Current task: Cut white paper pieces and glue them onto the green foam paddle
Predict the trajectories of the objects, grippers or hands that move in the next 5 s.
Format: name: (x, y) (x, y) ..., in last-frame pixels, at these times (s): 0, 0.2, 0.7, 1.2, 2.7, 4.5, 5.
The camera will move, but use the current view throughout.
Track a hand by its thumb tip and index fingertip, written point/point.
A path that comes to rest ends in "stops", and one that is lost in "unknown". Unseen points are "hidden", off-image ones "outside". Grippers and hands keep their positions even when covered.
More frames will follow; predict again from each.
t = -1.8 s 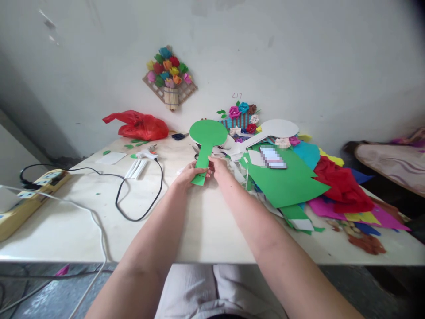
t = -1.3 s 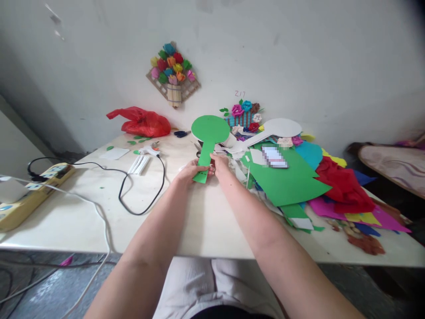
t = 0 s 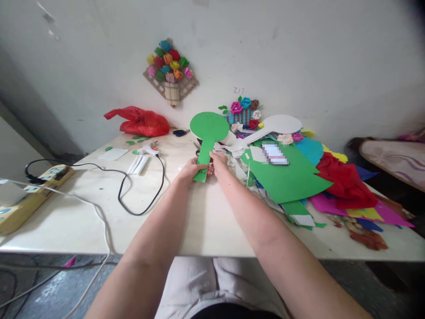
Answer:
left hand: (211, 166)/(210, 160) (211, 166)/(209, 161) (209, 167)/(209, 162) (208, 167)/(208, 162) (215, 169)/(213, 166) (207, 168)/(201, 159) (203, 165)/(200, 166)

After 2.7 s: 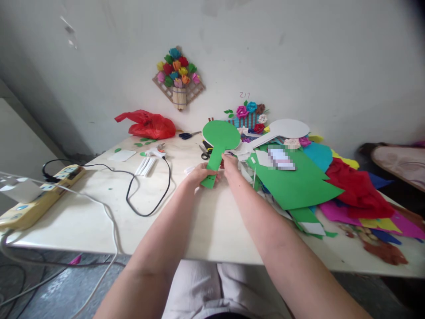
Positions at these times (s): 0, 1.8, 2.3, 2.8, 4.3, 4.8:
thin green strip: hidden hidden hidden (200, 150) (138, 140) (165, 138)
white hot glue gun: (155, 153) (155, 153) (155, 153) (155, 153) (160, 143) (197, 133)
left hand: (221, 172)/(219, 169) (213, 171)/(207, 162) (209, 168)/(206, 168) (199, 157)/(197, 161) (147, 154)/(145, 154) (169, 149)/(167, 150)

